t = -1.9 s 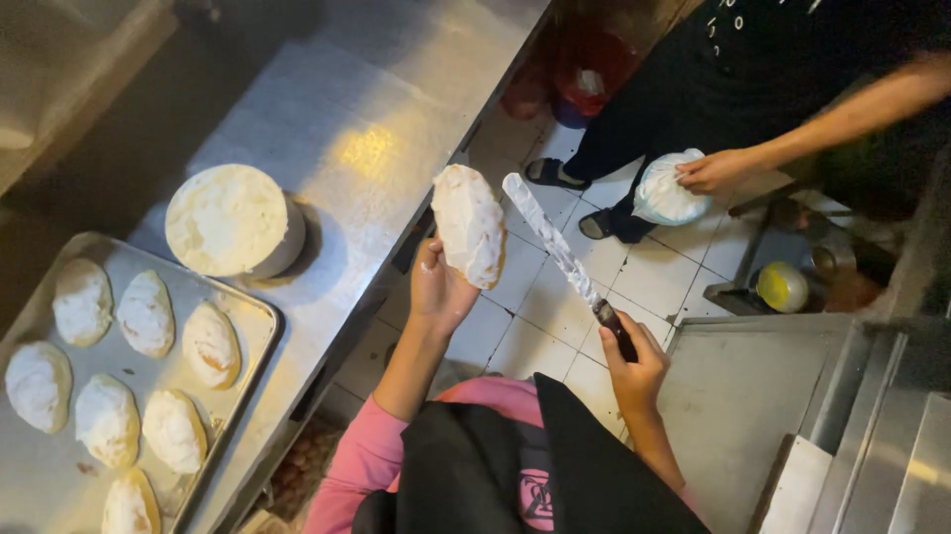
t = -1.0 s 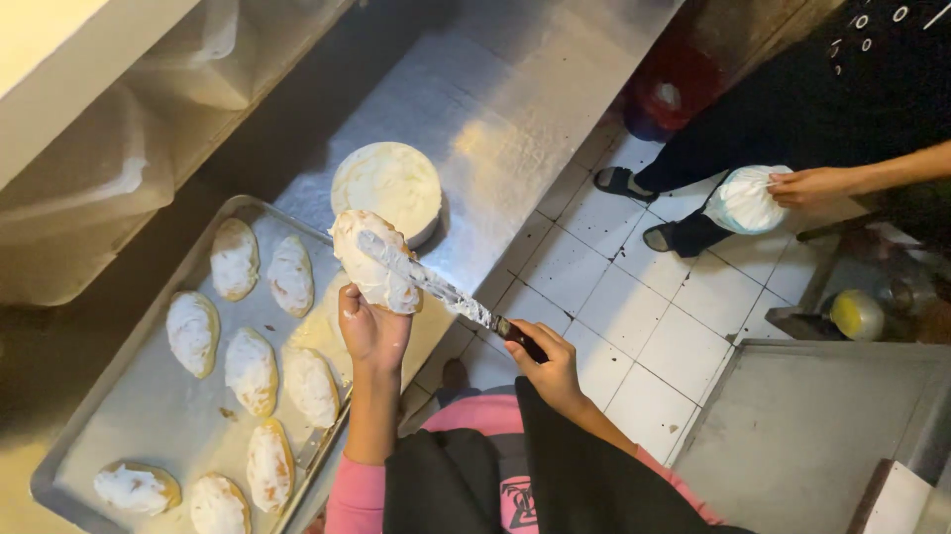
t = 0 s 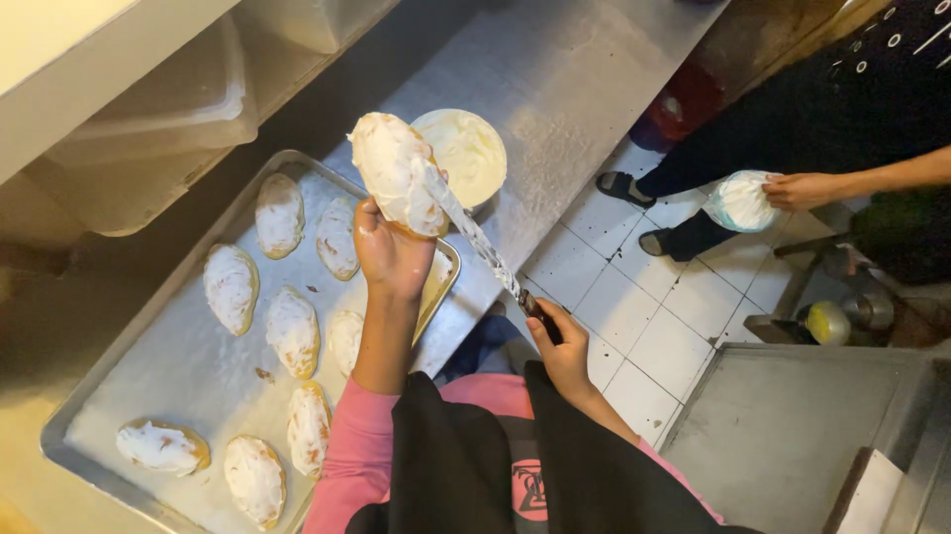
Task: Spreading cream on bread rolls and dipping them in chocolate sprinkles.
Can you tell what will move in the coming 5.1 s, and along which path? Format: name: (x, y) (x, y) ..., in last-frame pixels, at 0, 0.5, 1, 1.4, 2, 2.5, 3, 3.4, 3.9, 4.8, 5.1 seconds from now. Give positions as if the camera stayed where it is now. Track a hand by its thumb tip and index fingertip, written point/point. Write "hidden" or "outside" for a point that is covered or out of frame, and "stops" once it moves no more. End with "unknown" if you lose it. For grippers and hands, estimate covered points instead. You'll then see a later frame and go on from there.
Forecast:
cream-topped oval bread roll: (398, 174) (437, 165) (421, 170) (436, 192) (219, 360) (220, 352) (222, 364) stops
icing spatula with dark handle: (490, 255) (525, 237) (531, 242) (518, 174) (491, 148) (497, 152) (513, 141) (529, 152) (590, 174) (567, 327) (535, 300)
round white tub of cream: (462, 157) (462, 157) (462, 157) (462, 157) (462, 157) (462, 157) (462, 157) (478, 135) (541, 151) (541, 306) hidden
left hand: (376, 194)/(402, 152) (402, 192)/(426, 156) (388, 188)/(402, 149) (403, 214)/(416, 183) (186, 372)/(191, 352) (203, 347)/(173, 338) (448, 181)/(434, 153) (419, 143)/(407, 143) (485, 145)/(475, 137) (498, 305)/(512, 300) (455, 297)/(463, 290)
right hand: (529, 320)/(535, 303) (553, 315)/(557, 296) (561, 295)/(568, 278) (559, 221)/(560, 209) (536, 164)/(534, 142) (545, 173)/(545, 158) (561, 149)/(560, 135) (529, 100)/(508, 121) (575, 142)/(553, 147) (580, 297)/(570, 296) (522, 270)/(515, 270)

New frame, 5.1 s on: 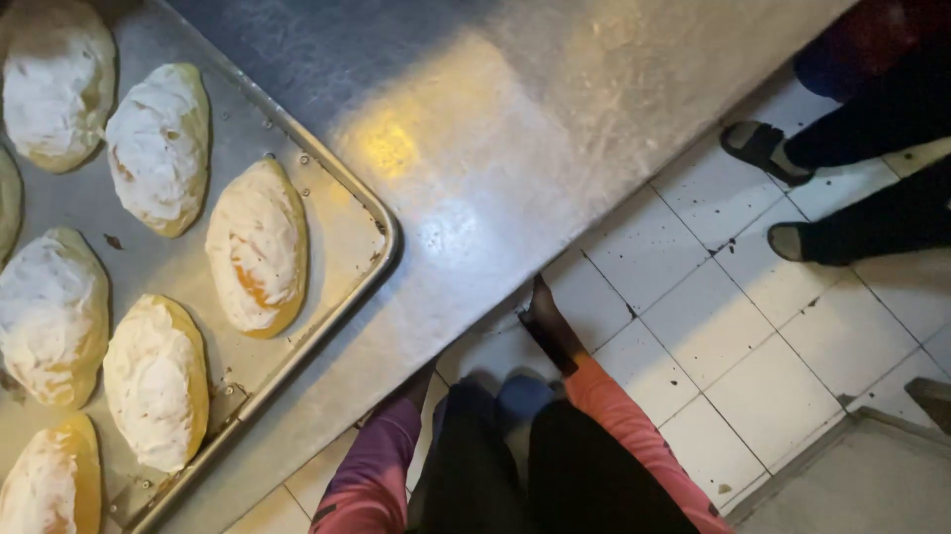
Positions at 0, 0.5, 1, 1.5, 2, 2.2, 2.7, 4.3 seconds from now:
left hand: (421, 310)/(439, 294) (368, 322)/(385, 304) (452, 339)/(468, 340) (606, 312)/(612, 315) (944, 433)/outside outside (768, 392)/(762, 364) unknown
right hand: (531, 290)/(521, 282) (467, 265)/(463, 256) (683, 445)/(676, 447) outside outside outside (728, 519)/(710, 511) (914, 83)/(944, 62)

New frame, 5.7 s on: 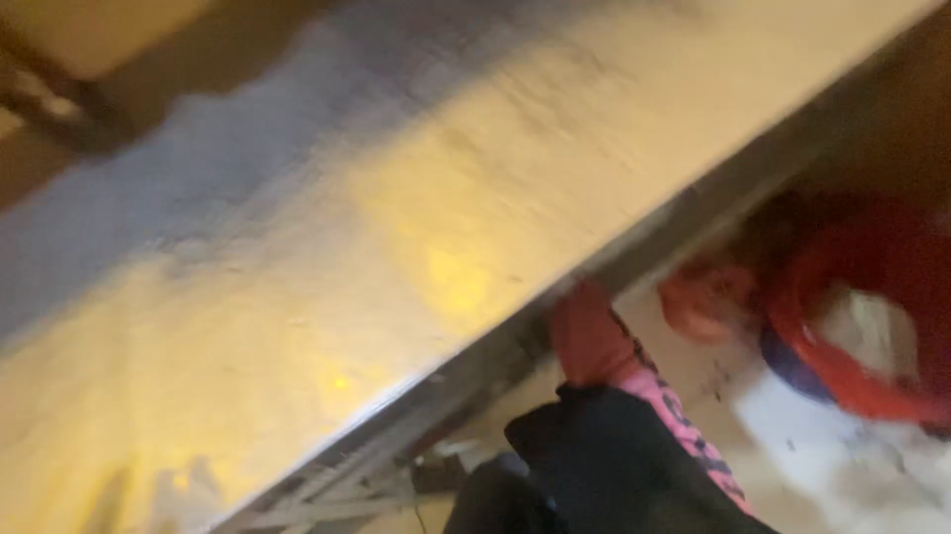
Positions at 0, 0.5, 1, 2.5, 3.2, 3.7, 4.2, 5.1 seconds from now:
pale blue-striped cloth: hidden hidden hidden (700, 367) (831, 370) (835, 281) (744, 181) (751, 259)
red-and-white checked cloth: hidden hidden hidden (764, 354) outside outside outside hidden
right hand: (449, 253)/(441, 241) (322, 238)/(311, 237) (471, 183)/(457, 182) (725, 307)/(705, 286) outside outside unknown

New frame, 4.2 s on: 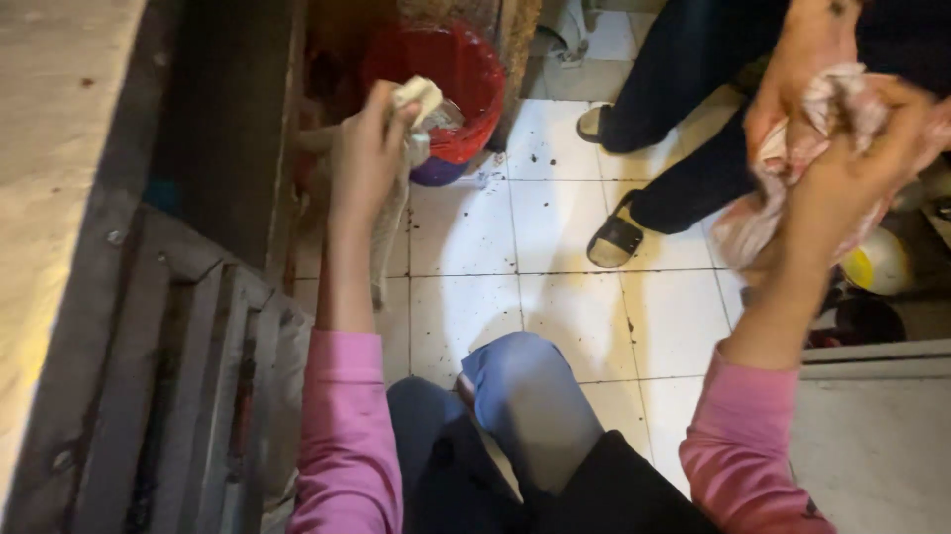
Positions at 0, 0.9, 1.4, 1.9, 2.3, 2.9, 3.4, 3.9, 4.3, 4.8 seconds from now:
pale blue-striped cloth: (401, 156) (432, 203) (455, 358) outside outside outside outside outside outside outside
red-and-white checked cloth: (802, 156) hidden hidden hidden hidden hidden hidden hidden outside hidden
left hand: (403, 104)/(399, 100) (364, 163)/(340, 170) (189, 168)/(139, 207) outside outside outside outside outside outside outside
right hand: (816, 122)/(848, 90) (470, 154)/(441, 164) (534, 181)/(519, 176) (542, 287)/(491, 297) (338, 479)/(324, 500) outside/(368, 523) outside outside (6, 459)/outside outside

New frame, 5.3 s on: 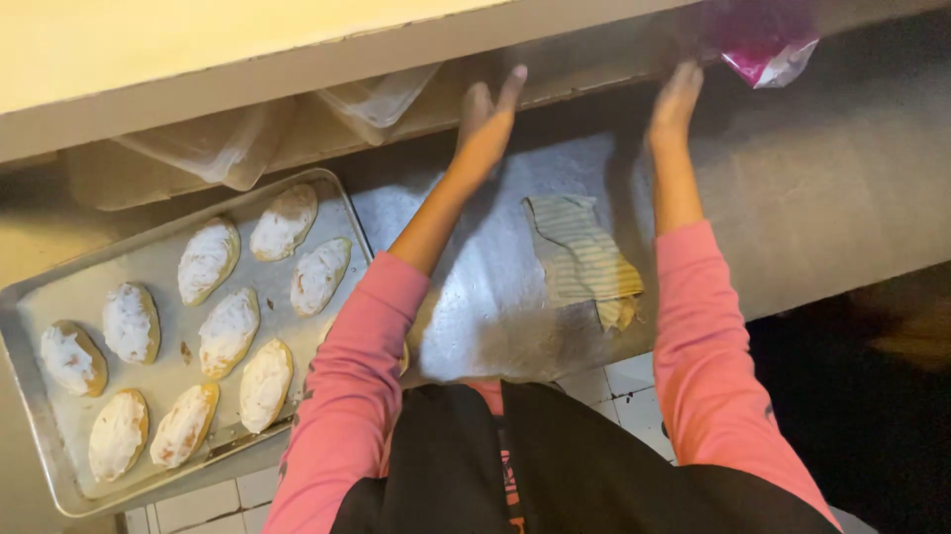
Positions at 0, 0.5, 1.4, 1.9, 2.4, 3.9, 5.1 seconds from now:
cream-topped oval bread roll: (339, 351) (339, 351) (339, 351) (339, 351) (339, 351) (312, 362) (430, 343)
plastic container of chocolate sprinkles: hidden (594, 126) (502, 312) (495, 321) (477, 323) stops
clear rectangular plastic lid: hidden (598, 102) (500, 310) (489, 325) (509, 218) (499, 230) (499, 230)
left hand: (520, 88)/(498, 88) (539, 148)/(520, 115) (446, 325)/(422, 296) (438, 314)/(416, 298) (331, 418)/(284, 411) (296, 405)/(265, 394) (414, 372)/(397, 348)
right hand: (681, 63)/(675, 54) (691, 104)/(676, 86) (549, 265)/(556, 260) (526, 269)/(552, 265) (577, 198)/(575, 210) (451, 364)/(443, 310) (484, 343)/(465, 303)

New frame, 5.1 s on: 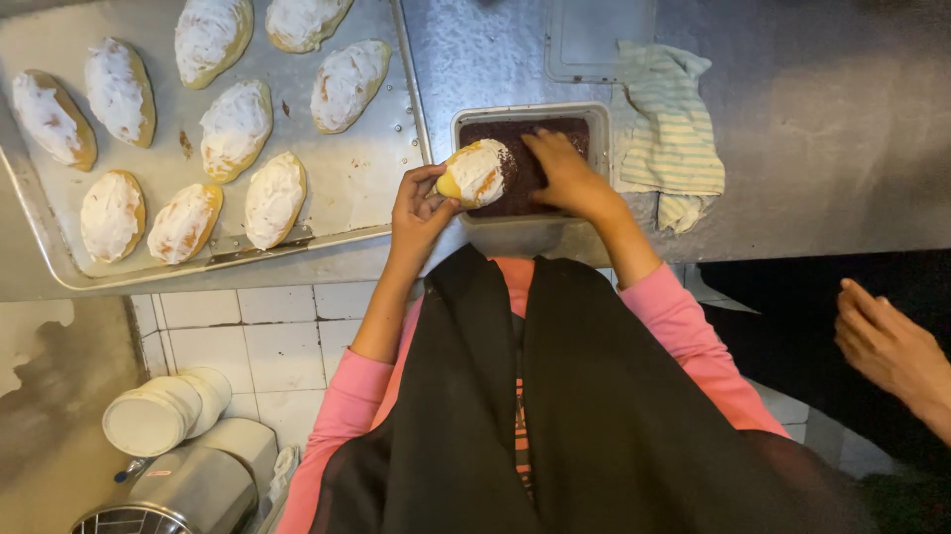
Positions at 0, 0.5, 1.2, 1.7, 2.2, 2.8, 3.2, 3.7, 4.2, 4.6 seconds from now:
cream-topped oval bread roll: (477, 174) (470, 172) (470, 175) (472, 174) (472, 174) (472, 174) (466, 175) (465, 176) (441, 172) (364, 176)
left hand: (456, 201)/(441, 169) (446, 201)/(431, 169) (446, 203)/(433, 171) (449, 203)/(436, 172) (449, 204)/(436, 174) (452, 205)/(440, 174) (447, 205)/(434, 174) (446, 203)/(434, 173) (403, 200)/(389, 170) (334, 213)/(315, 187)
right hand: (534, 189)/(525, 137) (527, 175)/(525, 153) (532, 182)/(531, 150) (533, 169)/(529, 137) (530, 146)/(523, 154) (530, 140)/(522, 125) (527, 151)/(530, 155) (514, 151)/(500, 138) (534, 159)/(535, 136) (530, 172)/(535, 142)

